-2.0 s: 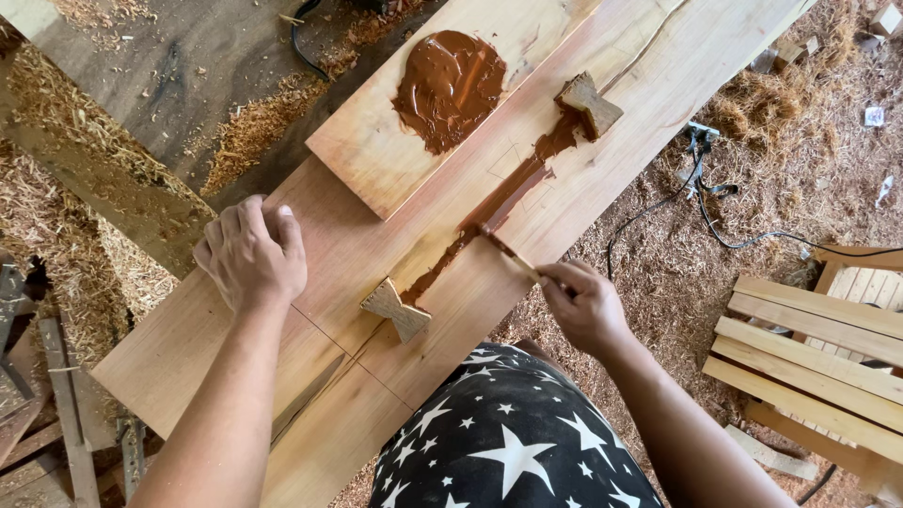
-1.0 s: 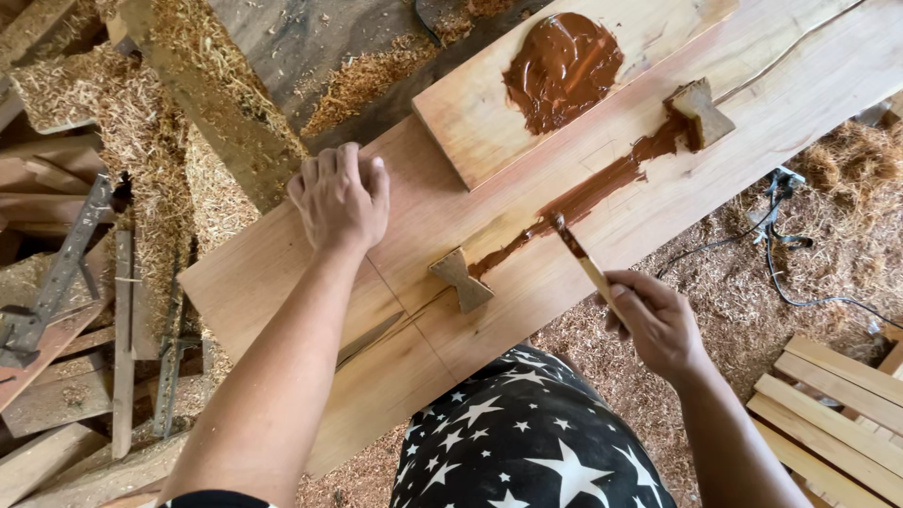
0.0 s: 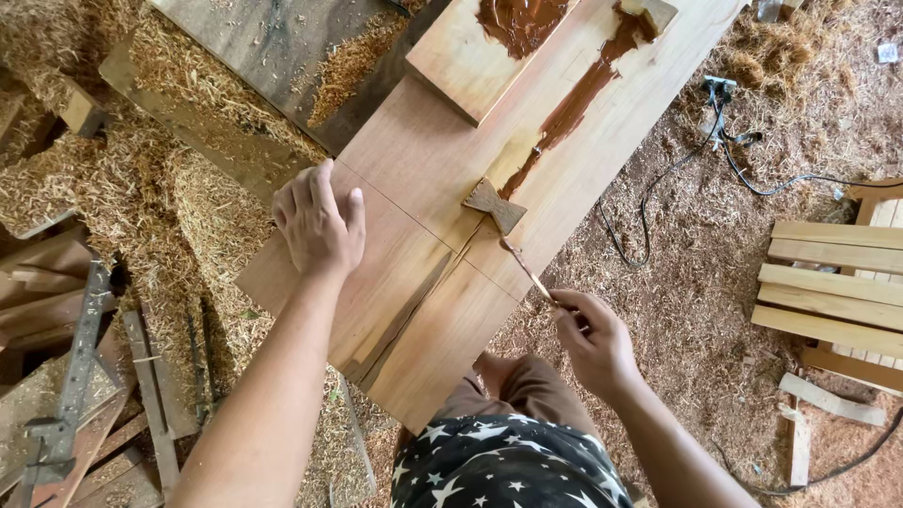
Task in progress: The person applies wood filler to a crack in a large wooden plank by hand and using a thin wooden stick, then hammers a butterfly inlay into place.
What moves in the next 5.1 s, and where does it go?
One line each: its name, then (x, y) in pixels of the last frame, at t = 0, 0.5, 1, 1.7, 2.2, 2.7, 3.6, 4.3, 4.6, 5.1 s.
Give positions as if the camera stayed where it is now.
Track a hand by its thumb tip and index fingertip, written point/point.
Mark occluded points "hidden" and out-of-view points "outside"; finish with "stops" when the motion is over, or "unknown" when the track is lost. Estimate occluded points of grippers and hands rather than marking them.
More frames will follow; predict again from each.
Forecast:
thin wooden stick: (540, 288) (515, 271) (506, 267) (490, 273) (477, 286) (484, 286) (481, 290) (482, 300) (490, 277) (476, 307)
right hand: (560, 312)/(552, 299) (529, 292)/(530, 278) (511, 285)/(518, 272) (493, 295)/(499, 286) (477, 308)/(483, 297) (484, 305)/(491, 298) (482, 306)/(481, 305) (479, 322)/(487, 320) (494, 296)/(495, 295) (476, 328)/(484, 323)

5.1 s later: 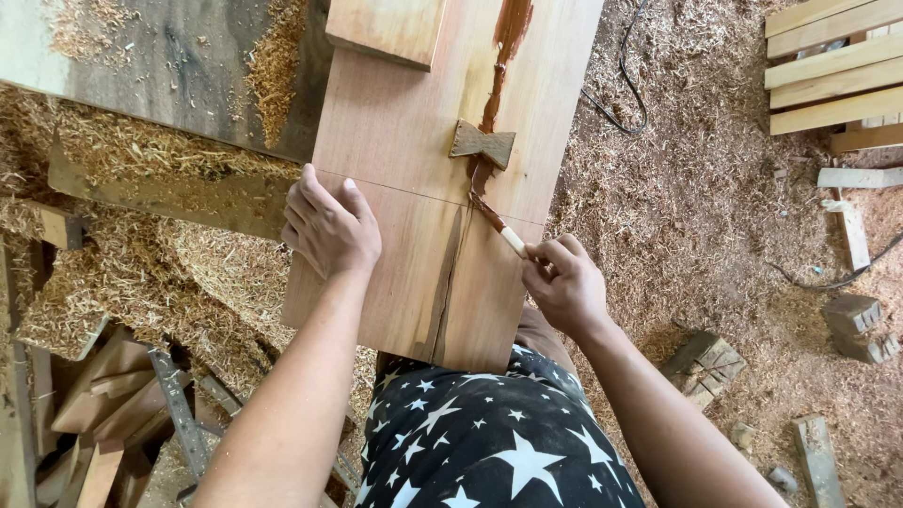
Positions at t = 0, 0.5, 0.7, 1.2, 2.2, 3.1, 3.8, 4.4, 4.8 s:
thin wooden stick: (516, 244) (523, 227) (525, 228) (515, 230) (512, 248) (523, 236) (520, 247) (518, 253) (524, 241)
right hand: (524, 264)/(529, 256) (532, 246)/(536, 234) (536, 246)/(538, 235) (528, 246)/(528, 240) (513, 265)/(519, 251) (531, 260)/(535, 239) (537, 267)/(534, 254) (536, 269)/(533, 260) (539, 254)/(536, 245)

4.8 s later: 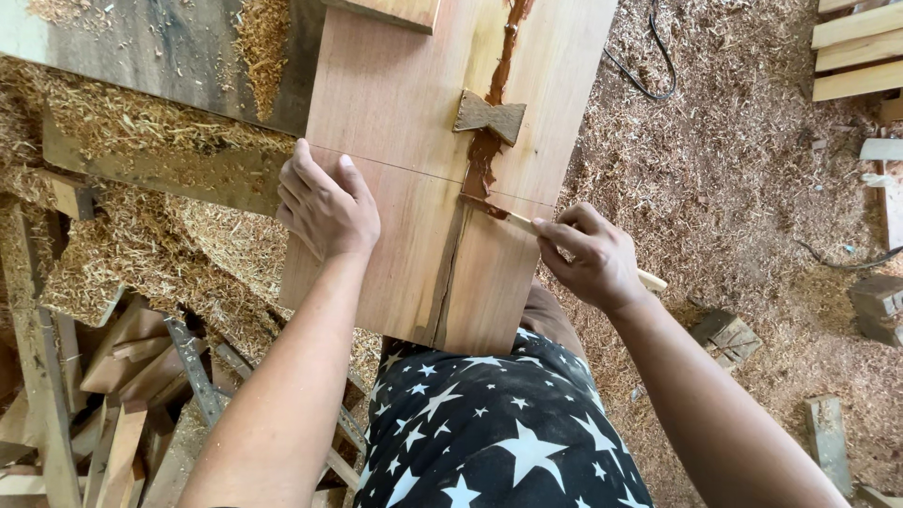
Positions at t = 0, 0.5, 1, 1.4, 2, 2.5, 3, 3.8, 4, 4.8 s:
thin wooden stick: (525, 224) (545, 190) (524, 209) (548, 222) (613, 127) outside outside outside (587, 22) (570, 54)
left hand: (346, 161)/(298, 140) (348, 160)/(302, 139) (352, 156)/(304, 134) (355, 152)/(308, 128) (353, 139)/(308, 114) (364, 135)/(321, 117) (357, 132)/(313, 111) (349, 153)/(295, 147) (347, 187)/(292, 194) (351, 215)/(313, 229)
right hand: (540, 239)/(537, 229) (557, 206)/(557, 191) (541, 227)/(539, 211) (572, 232)/(561, 229) (632, 143)/(628, 126) outside outside outside (607, 9)/(596, 9) (578, 48)/(576, 41)

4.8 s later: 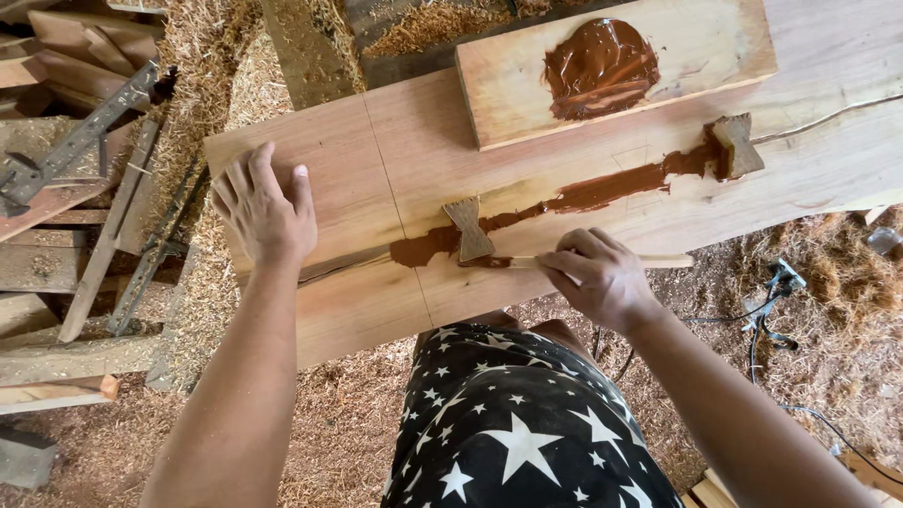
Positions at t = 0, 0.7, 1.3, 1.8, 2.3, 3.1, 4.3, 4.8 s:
thin wooden stick: (531, 262) (548, 264) (535, 260) (526, 276) (482, 319) (517, 305) (553, 262) (533, 277)
left hand: (302, 172)/(266, 147) (301, 171)/(273, 152) (302, 173)/(276, 157) (301, 175)/(276, 162) (300, 170)/(271, 149) (302, 172)/(278, 144) (293, 191)/(273, 164) (292, 192)/(271, 166)
right hand: (538, 266)/(542, 260) (558, 268)/(563, 266) (543, 262)/(549, 258) (539, 280)/(540, 276) (491, 343)/(492, 330) (524, 325)/(518, 313) (570, 266)/(567, 266) (552, 293)/(546, 282)

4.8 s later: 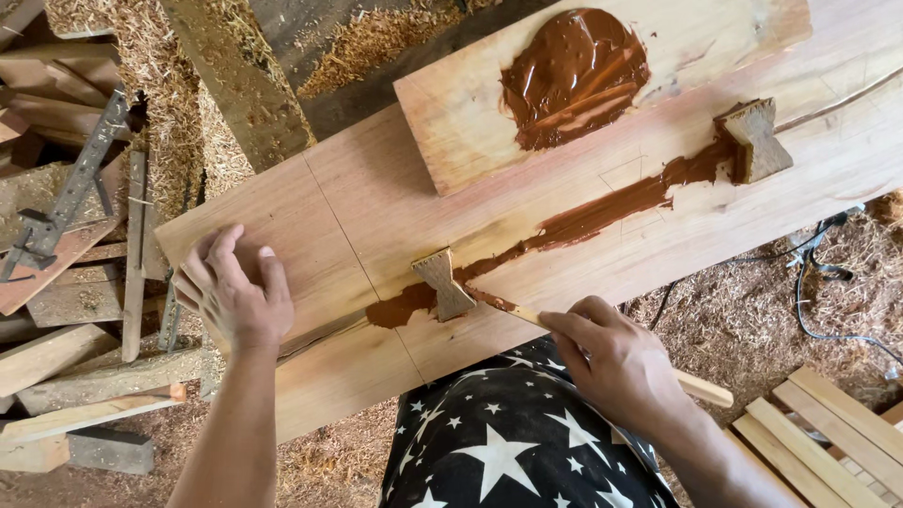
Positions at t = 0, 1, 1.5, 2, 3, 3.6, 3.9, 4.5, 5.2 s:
thin wooden stick: (533, 317) (537, 327) (555, 312) (582, 270) (488, 209) (517, 203) (516, 227) (510, 223) (505, 216)
left hand: (261, 251)/(232, 228) (268, 249)/(236, 230) (275, 250)/(244, 233) (279, 255)/(243, 236) (281, 263)/(248, 241) stops
right hand: (556, 336)/(548, 320) (551, 335)/(550, 326) (571, 312)/(565, 310) (608, 278)/(600, 267) (517, 226)/(492, 201) (543, 186)/(533, 192) (542, 215)/(531, 215) (541, 201)/(519, 215) (532, 194)/(519, 206)

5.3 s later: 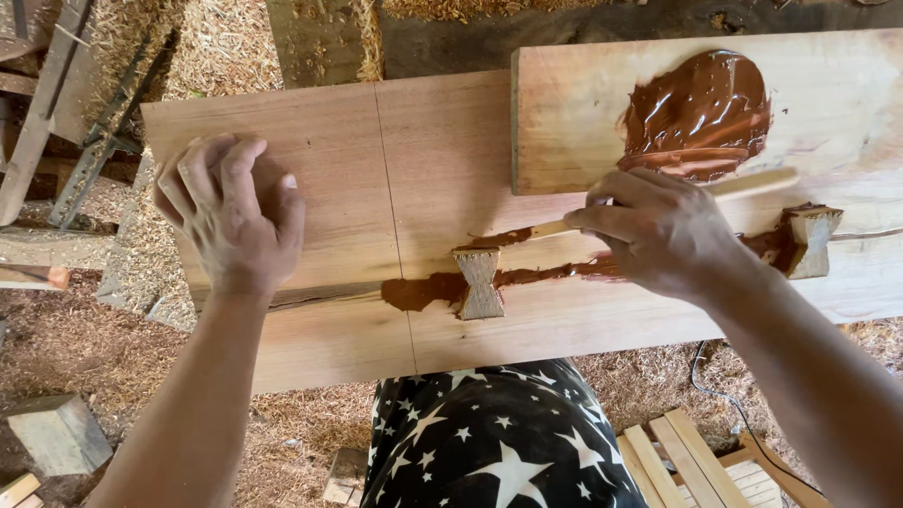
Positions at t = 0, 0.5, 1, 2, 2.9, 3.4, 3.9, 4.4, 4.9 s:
thin wooden stick: (556, 227) (561, 232) (559, 227) (622, 237) (486, 353) (458, 337) (419, 309) (437, 335) (448, 309)
left hand: (277, 183)/(257, 151) (279, 188)/(257, 156) (278, 189)/(260, 155) (305, 176)/(270, 141) (308, 171)/(279, 124) (316, 168)/(289, 125) (315, 164)/(293, 122) (310, 159)/(286, 117) (309, 158)/(283, 115)
right hand: (598, 215)/(574, 217) (613, 215)/(586, 227) (607, 218)/(582, 223) (647, 237)/(644, 239) (481, 392)/(494, 372) (443, 368)/(466, 349) (416, 345)/(429, 317) (430, 373)/(447, 345) (449, 341)/(456, 321)

